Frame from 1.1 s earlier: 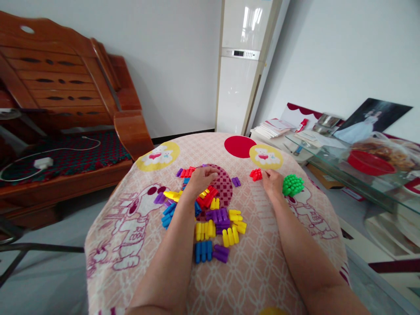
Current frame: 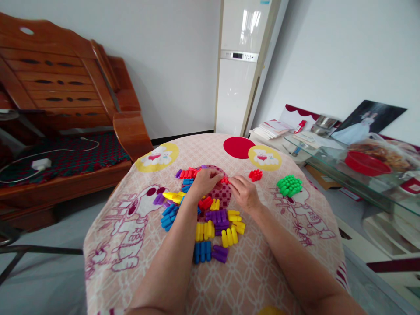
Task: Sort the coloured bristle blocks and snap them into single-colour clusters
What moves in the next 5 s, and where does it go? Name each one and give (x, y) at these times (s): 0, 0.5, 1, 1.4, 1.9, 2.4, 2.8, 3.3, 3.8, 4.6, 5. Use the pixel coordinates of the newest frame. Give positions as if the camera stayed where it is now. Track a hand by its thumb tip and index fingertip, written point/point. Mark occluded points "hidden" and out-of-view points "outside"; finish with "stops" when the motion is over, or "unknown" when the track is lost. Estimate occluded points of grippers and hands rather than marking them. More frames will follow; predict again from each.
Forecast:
red bristle block: (224, 180) (259, 177) (253, 178) hidden hidden hidden hidden hidden hidden hidden hidden
red bristle block: (185, 174) (185, 174) (185, 174) (188, 174) (215, 173) (214, 188) stops
red bristle block: (192, 172) (192, 172) (192, 172) (192, 172) (191, 173) (190, 174) (189, 175) (229, 177) (233, 179) (258, 177) (258, 177)
left hand: (223, 176)/(223, 181) (213, 175)/(214, 176) (182, 170)/(185, 164) (188, 179)/(189, 169) (215, 175)/(215, 166) (191, 173)/(195, 168) (191, 179)/(192, 176) (229, 181)/(228, 178) (233, 183)/(233, 180) (207, 172)/(209, 170) (213, 189)/(217, 185)
right hand: (231, 184)/(224, 180) (266, 180)/(262, 180) (256, 177)/(252, 176) (244, 183)/(241, 185) (239, 183)/(235, 185) (238, 186)/(236, 189) (238, 186)/(235, 189) (235, 180)/(231, 177) (238, 179)/(236, 176) (265, 174)/(263, 172) (264, 171)/(261, 168)

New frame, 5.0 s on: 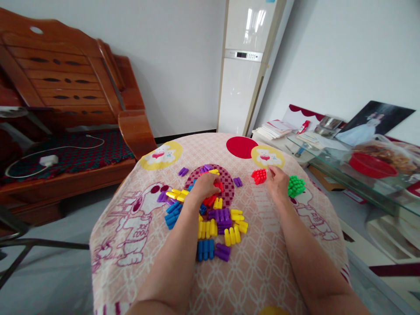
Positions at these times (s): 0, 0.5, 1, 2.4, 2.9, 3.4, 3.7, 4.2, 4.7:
red bristle block: (219, 187) (230, 185) (235, 188) hidden hidden hidden hidden hidden hidden
red bristle block: (204, 174) (204, 174) (204, 174) hidden (219, 177) (230, 187) (264, 173) (264, 176) hidden
purple bristle block: (206, 181) (206, 181) (206, 181) (206, 181) (216, 187) (214, 187) stops
left hand: (216, 188)/(219, 184) (226, 188)/(232, 186) (232, 185)/(233, 187) (207, 177)/(210, 175) (216, 179)/(217, 176) (231, 182)/(231, 181) (227, 175)/(227, 173) (210, 174)/(209, 172) (206, 173)/(207, 172)
right hand: (267, 171)/(263, 168) (232, 189)/(228, 190) (234, 191)/(236, 195) (240, 184)/(236, 182) (233, 186)/(229, 180) (231, 190)/(229, 186) (264, 177)/(263, 175) (267, 184)/(264, 182) (218, 197)/(217, 192)

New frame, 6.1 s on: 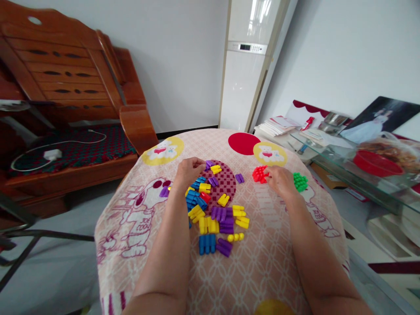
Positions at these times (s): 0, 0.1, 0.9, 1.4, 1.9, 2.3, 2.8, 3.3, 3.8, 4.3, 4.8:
red bristle block: (206, 198) (206, 198) (210, 200) (230, 189) (261, 176) (259, 177) hidden hidden hidden hidden hidden
yellow bristle block: (216, 169) (216, 169) (216, 169) (216, 169) (216, 169) (216, 169) (217, 170) (217, 170) (258, 192) (270, 192) (268, 193)
yellow bristle block: (223, 199) (223, 199) (223, 199) (237, 198) (242, 192) stops
left hand: (205, 167)/(205, 167) (202, 164)/(202, 163) (155, 147)/(155, 145) (162, 148)/(162, 145) (161, 148)/(161, 145) (165, 149)/(165, 146) (223, 174)/(226, 163) (217, 172)/(216, 167) (255, 191)/(261, 189) (189, 183)/(191, 179) (189, 183)/(190, 179)
right hand: (267, 176)/(263, 177) (256, 177)/(252, 178) (216, 197)/(214, 196) (235, 188)/(229, 189) (262, 179)/(259, 181) (261, 175)/(258, 175) (267, 195)/(265, 200) (266, 194)/(265, 200) (262, 194)/(256, 191) (276, 191)/(274, 193) (273, 191)/(272, 195)

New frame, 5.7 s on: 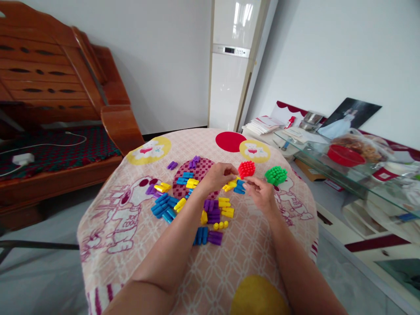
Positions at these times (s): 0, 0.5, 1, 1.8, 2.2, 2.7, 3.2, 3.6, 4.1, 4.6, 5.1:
yellow bristle block: (232, 183) (220, 177) (245, 181) (256, 186) (256, 186) hidden hidden hidden hidden hidden hidden
blue bristle block: (240, 186) (239, 191) (234, 209) stops
yellow bristle block: (192, 184) (192, 184) (192, 184) (192, 184) (194, 185) (228, 177) (243, 184) (253, 186) (250, 191) hidden hidden
yellow bristle block: (224, 199) (224, 199) (224, 199) (224, 199) (224, 199) (224, 199) (224, 199) (224, 199) (224, 199) (223, 205) (259, 179)
left hand: (234, 178)/(237, 177) (223, 174)/(224, 173) (239, 179)/(243, 177) (188, 179)/(194, 176) (194, 188)/(196, 185) (230, 177)/(231, 175) (241, 182)/(242, 179) (217, 178)/(219, 176) (201, 178)/(204, 176) (174, 168)/(176, 166) (180, 165)/(181, 162)
right hand: (247, 185)/(244, 181) (241, 191)/(240, 189) (251, 181)/(250, 190) (261, 183)/(261, 189) (261, 181)/(262, 190) (251, 182)/(247, 178) (251, 184)/(248, 183) (256, 188)/(255, 191) (249, 187)/(249, 189) (221, 205)/(221, 205) (257, 181)/(258, 177)

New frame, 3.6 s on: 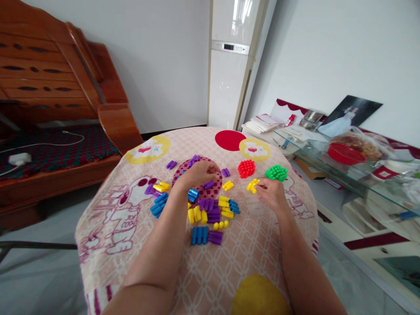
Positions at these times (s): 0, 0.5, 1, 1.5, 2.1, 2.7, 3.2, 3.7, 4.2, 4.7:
yellow bristle block: (224, 199) (224, 199) (223, 204) (259, 178) (250, 190) hidden hidden hidden hidden hidden
yellow bristle block: (194, 214) (194, 214) (194, 214) (194, 214) (194, 214) (194, 214) (194, 227) (273, 196) (266, 197) (267, 189)
left hand: (216, 177)/(219, 175) (200, 177)/(204, 175) (174, 167)/(175, 165) (179, 164)/(180, 161) (182, 164)/(183, 162) (184, 165)/(185, 162) (185, 165)/(186, 162) (186, 165)/(187, 163) stops
right hand: (256, 186)/(255, 189) (249, 185)/(249, 188) (221, 205)/(221, 204) (257, 180)/(258, 175) (253, 191)/(249, 191) (194, 226)/(190, 209) (196, 224)/(192, 225) (269, 187)/(271, 193) (262, 191)/(265, 188) (269, 194)/(266, 186)

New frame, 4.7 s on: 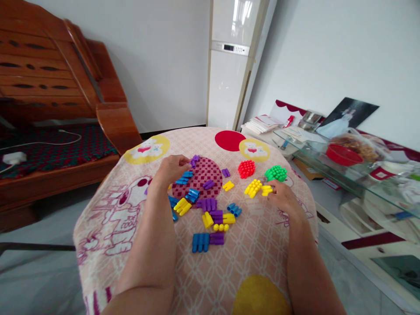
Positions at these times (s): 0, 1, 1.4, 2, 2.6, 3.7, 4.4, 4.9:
yellow bristle block: (267, 190) (260, 188) stops
yellow bristle block: (166, 188) (166, 188) (162, 190) (171, 188) (177, 183) (247, 183) stops
yellow bristle block: (182, 207) (182, 207) (182, 207) (182, 207) (182, 207) (182, 207) (182, 207) (190, 201)
left hand: (190, 166)/(190, 165) (173, 167)/(177, 164) (169, 187)/(172, 177) (179, 174)/(185, 172) (177, 179)/(180, 174) (242, 186)/(247, 182) (206, 170)/(210, 164) (188, 203)/(192, 197)

